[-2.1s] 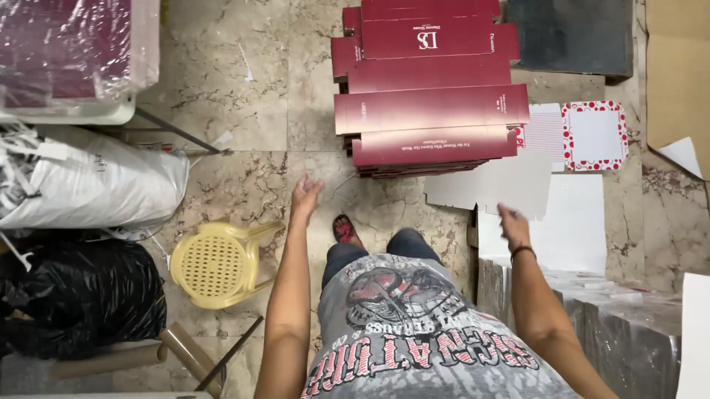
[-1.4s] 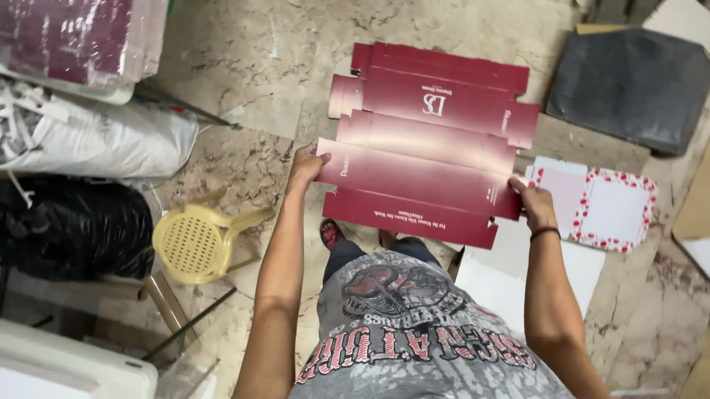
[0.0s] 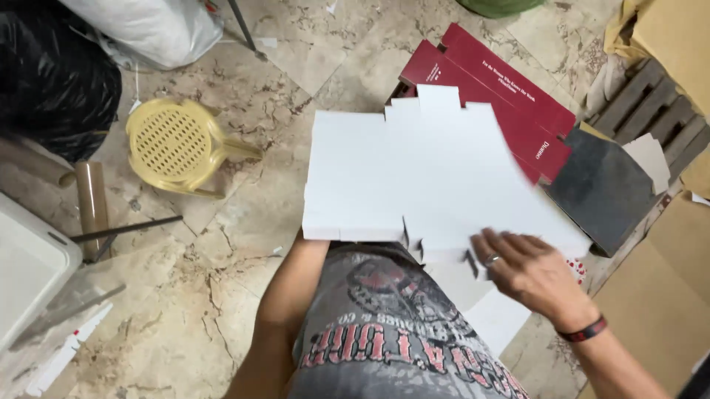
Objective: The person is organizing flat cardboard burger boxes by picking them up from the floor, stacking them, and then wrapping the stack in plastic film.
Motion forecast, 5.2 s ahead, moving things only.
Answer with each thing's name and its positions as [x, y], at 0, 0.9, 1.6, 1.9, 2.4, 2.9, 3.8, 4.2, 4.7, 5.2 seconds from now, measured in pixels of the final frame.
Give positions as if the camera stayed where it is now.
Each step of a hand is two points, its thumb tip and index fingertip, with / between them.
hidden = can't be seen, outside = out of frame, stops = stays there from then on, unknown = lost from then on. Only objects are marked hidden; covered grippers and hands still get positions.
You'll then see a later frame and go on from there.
bundle of maroon-and-white flat box blanks: [422, 183] [410, 183] [461, 154] [477, 120] [503, 133] [510, 138] [143, 263] outside outside outside
left hand: [309, 127]/[352, 131] [325, 185]/[315, 181] [332, 162]/[329, 164] [379, 128]/[361, 107] [371, 146]/[370, 145] [368, 140]/[350, 118] [100, 350]/[64, 351] outside outside outside
right hand: [491, 268]/[483, 251] [480, 197]/[498, 183] [545, 166]/[552, 187] unknown

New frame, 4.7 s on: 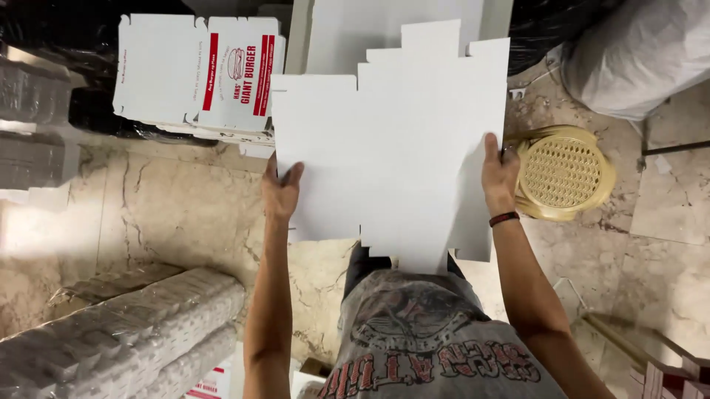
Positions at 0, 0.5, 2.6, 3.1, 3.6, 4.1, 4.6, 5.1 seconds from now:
bundle of maroon-and-white flat box blanks: [390, 150] [387, 54] [402, 36] [406, 41] [393, 36] [376, 53] [379, 85] [375, 60]
left hand: [305, 162]/[282, 148] [311, 49]/[299, 40] outside unknown
right hand: [490, 133]/[489, 157] [476, 33]/[476, 61] [452, 96]/[463, 110] [451, 112]/[463, 118] [452, 115]/[469, 115] [438, 137]/[449, 127] [437, 140]/[457, 131] [445, 206]/[459, 212]

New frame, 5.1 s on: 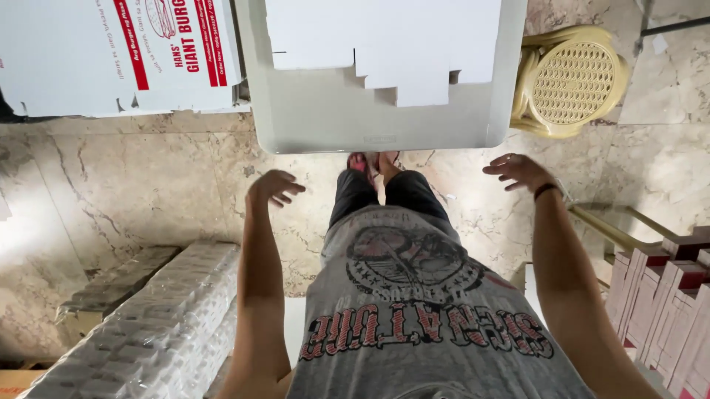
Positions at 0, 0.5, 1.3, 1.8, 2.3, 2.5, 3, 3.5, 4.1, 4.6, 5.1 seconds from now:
left hand: [307, 189]/[292, 180] [314, 150]/[294, 129] [327, 205]/[314, 193] [332, 302]/[330, 300] [369, 279]/[364, 265] [372, 294]/[367, 281] [341, 296]/[333, 285] [318, 242]/[311, 227] [313, 190]/[304, 177] [373, 238]/[367, 225] [462, 252]/[455, 235]
right hand: [484, 166]/[493, 164] [463, 148]/[466, 127] [452, 221]/[472, 211] [436, 331]/[437, 326] [512, 332]/[518, 323] [494, 334]/[500, 327] [479, 288]/[483, 279] [454, 260]/[461, 250] [446, 238]/[454, 227] [459, 304]/[468, 301] [506, 349]/[506, 345]

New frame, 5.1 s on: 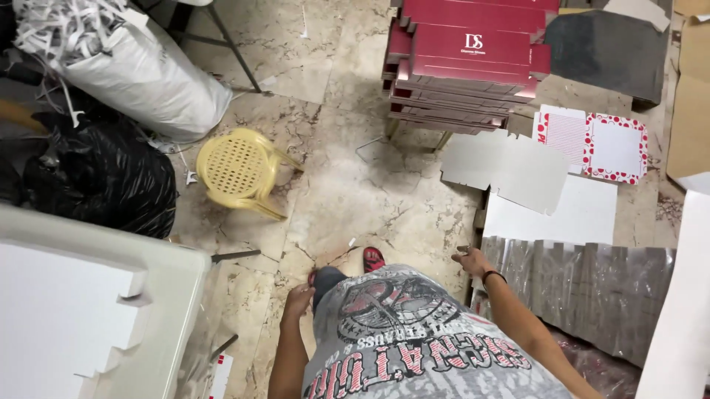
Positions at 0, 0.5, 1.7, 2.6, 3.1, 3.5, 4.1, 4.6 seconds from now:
single maroon flat box blank: [477, 24] [477, 24] [472, 7] outside outside outside [294, 3] outside
left hand: [317, 286]/[311, 284] [332, 227]/[324, 226] [430, 42]/[410, 40] [440, 38]/[416, 32] [355, 102]/[345, 111] [284, 150]/[292, 160] [260, 48]/[229, 50] [340, 115]/[335, 121]
right hand: [453, 255]/[459, 249] [467, 265]/[469, 264] [510, 50]/[525, 59] [529, 21]/[537, 29] outside outside outside outside

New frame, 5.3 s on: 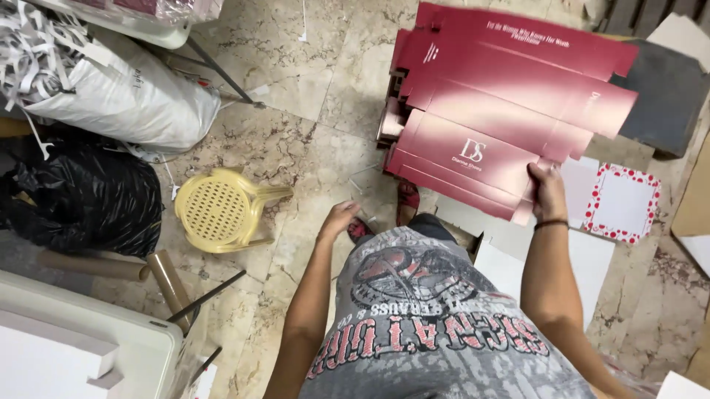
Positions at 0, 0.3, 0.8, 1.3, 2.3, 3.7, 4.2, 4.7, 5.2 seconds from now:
single maroon flat box blank: [505, 111] [498, 95] [486, 92] [489, 93] [496, 88] [488, 122] stops
left hand: [359, 203]/[356, 200] [393, 207]/[386, 204] [420, 185]/[398, 176] [426, 167]/[403, 152] [403, 60]/[398, 29] [391, 326]/[377, 337] [346, 285]/[335, 283] [370, 322]/[369, 323] [369, 353]/[359, 352]
right hand: [530, 159]/[537, 160] [534, 140]/[541, 137] [530, 134]/[544, 132] [537, 131]/[556, 148] [583, 87]/[594, 76] unknown

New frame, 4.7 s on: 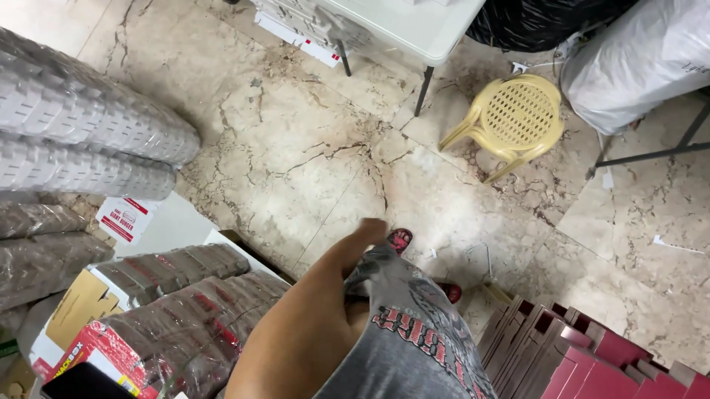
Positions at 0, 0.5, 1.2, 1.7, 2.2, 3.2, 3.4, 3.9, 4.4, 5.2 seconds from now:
left hand: [386, 240]/[382, 238] [356, 230]/[353, 218] [429, 248]/[429, 238] [544, 336]/[575, 327] [536, 316]/[567, 307] [332, 196]/[333, 191] [365, 196]/[368, 191] [307, 183]/[310, 179] [325, 194]/[327, 189] [314, 189]/[317, 187]
right hand: [493, 385]/[506, 362] [460, 365]/[467, 367] outside outside outside [389, 321]/[394, 328] [374, 336]/[376, 342] [362, 343]/[367, 349] [378, 326]/[383, 334] [366, 331]/[372, 340]

